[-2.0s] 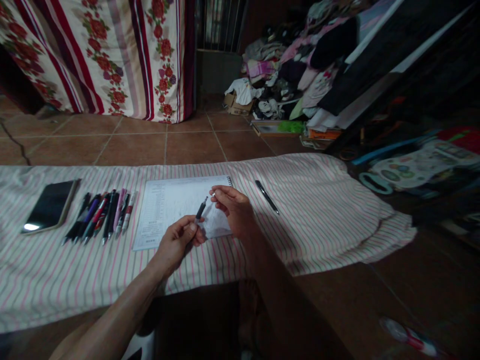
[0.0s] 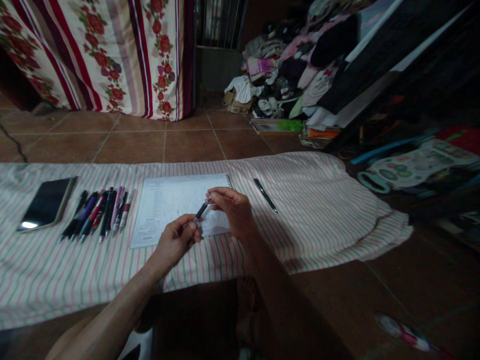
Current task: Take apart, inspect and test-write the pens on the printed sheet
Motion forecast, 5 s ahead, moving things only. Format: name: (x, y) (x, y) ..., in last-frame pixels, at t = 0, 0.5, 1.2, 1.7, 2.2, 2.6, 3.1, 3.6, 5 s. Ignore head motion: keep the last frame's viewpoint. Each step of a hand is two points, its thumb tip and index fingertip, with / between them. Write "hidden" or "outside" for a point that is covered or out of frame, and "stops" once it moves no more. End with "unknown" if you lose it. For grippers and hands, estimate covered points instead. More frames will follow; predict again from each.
right hand: (212, 193)/(208, 192) (212, 193)/(209, 192) (224, 188)/(220, 190) (207, 198)/(206, 198) (206, 198)/(204, 199) (205, 199)/(204, 202) (207, 199)/(204, 202) (211, 198)/(207, 203) (224, 198)/(221, 192)

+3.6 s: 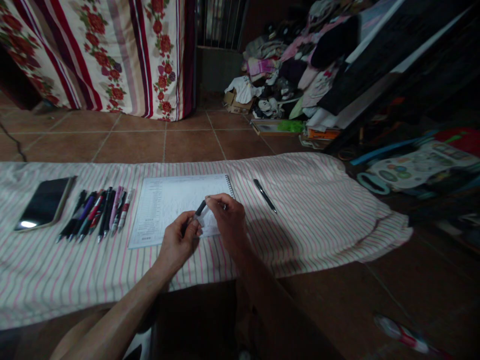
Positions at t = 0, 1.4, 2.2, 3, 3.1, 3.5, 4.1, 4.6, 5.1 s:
right hand: (210, 198)/(207, 203) (223, 198)/(221, 193) (225, 192)/(226, 189) (219, 195)/(214, 190) (218, 195)/(214, 190) (216, 196)/(213, 191) (213, 198)/(209, 194) (210, 200)/(208, 196) (208, 200)/(209, 198)

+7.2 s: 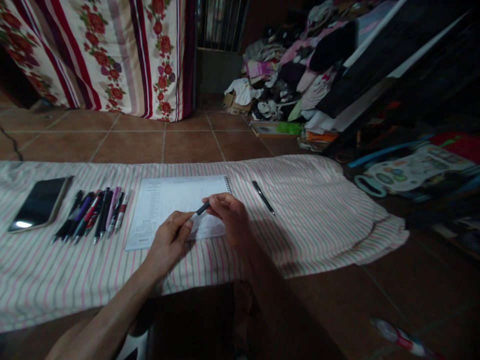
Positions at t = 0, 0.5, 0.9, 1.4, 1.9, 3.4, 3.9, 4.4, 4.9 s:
black pen with clear barrel: (193, 216) (188, 215) (188, 215) (195, 217) (194, 218) (188, 217) (189, 217) (192, 217) (200, 209)
left hand: (191, 221)/(199, 216) (187, 224)/(191, 221) (187, 223)/(190, 213) (200, 225)/(201, 221) (195, 227)/(200, 224) (189, 224)/(193, 221) (191, 224)/(195, 221) (196, 222)/(201, 223) (196, 225)/(201, 223)
right hand: (210, 197)/(209, 200) (207, 197)/(205, 200) (206, 198)/(205, 200) (207, 199)/(207, 198) (207, 200)/(201, 192) (203, 199)/(200, 199) (204, 198)/(201, 197) (201, 204)/(193, 201) (207, 199)/(203, 198)

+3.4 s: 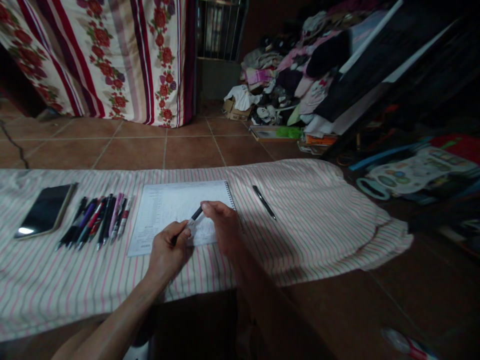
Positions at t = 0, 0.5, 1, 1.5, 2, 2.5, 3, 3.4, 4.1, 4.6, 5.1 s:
black pen with clear barrel: (189, 223) (190, 222) (193, 223) (201, 215) (201, 215) (209, 212) (206, 214) (205, 214) (201, 220) (204, 225) (213, 215)
left hand: (190, 230)/(194, 226) (192, 230)/(196, 227) (197, 228)/(202, 229) (197, 231)/(202, 229) (197, 227)/(199, 217) (193, 230)/(202, 217) (193, 233)/(199, 218) (192, 239)/(199, 222) (194, 243)/(202, 231) (203, 241)/(207, 249) (203, 240)/(217, 252)
right hand: (203, 205)/(201, 205) (205, 204)/(202, 203) (202, 209)/(194, 207) (208, 205)/(203, 203) (212, 203)/(208, 202) (222, 197)/(220, 197) (220, 198)/(215, 195) (217, 198)/(210, 195) (206, 208)/(199, 201) (208, 205)/(202, 201) (210, 205)/(208, 195)

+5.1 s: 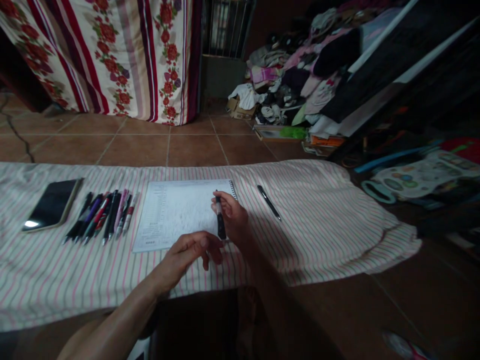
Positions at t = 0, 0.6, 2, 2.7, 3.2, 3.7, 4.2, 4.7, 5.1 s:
black pen with clear barrel: (219, 214) (214, 189) (196, 178) (203, 178) (201, 178) (200, 178) (198, 178) (209, 175) (236, 170)
left hand: (211, 239)/(224, 251) (183, 218)/(189, 209) (185, 215)/(185, 202) (185, 215)/(185, 202) unknown
right hand: (216, 204)/(214, 194) (198, 185)/(197, 184) (181, 179)/(181, 180) (186, 176)/(186, 177) (186, 177)/(186, 178) unknown

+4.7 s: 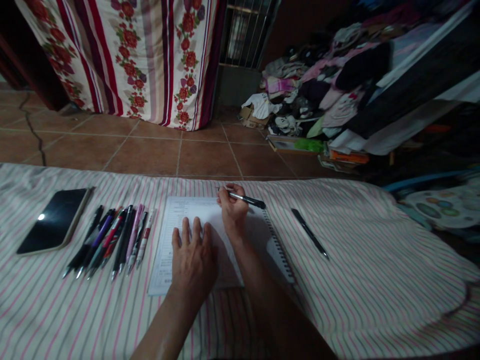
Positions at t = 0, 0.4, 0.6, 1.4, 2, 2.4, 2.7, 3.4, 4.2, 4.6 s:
black pen with clear barrel: (241, 197) (279, 195) (319, 209) (314, 236) stops
white pen with red grip: (146, 237) (146, 237) (146, 237) (146, 237) (146, 237) (146, 237) (146, 237) (150, 227) (190, 225) (193, 223)
left hand: (210, 244)/(208, 226) (210, 247)/(208, 228) (212, 249)/(209, 232) (199, 249)/(197, 235) (190, 259)/(190, 249) (136, 240)/(136, 235) (119, 243)/(125, 238) (146, 240)/(144, 245) (194, 229)/(195, 230) (200, 229)/(197, 223)
right hand: (223, 186)/(225, 186) (260, 194)/(257, 205) (303, 217)/(303, 222) (320, 237)/(317, 240) (269, 243)/(262, 234) (232, 244)/(226, 241) (222, 243)/(214, 241) (217, 237)/(209, 236) (222, 236)/(214, 235) (222, 238)/(217, 231)

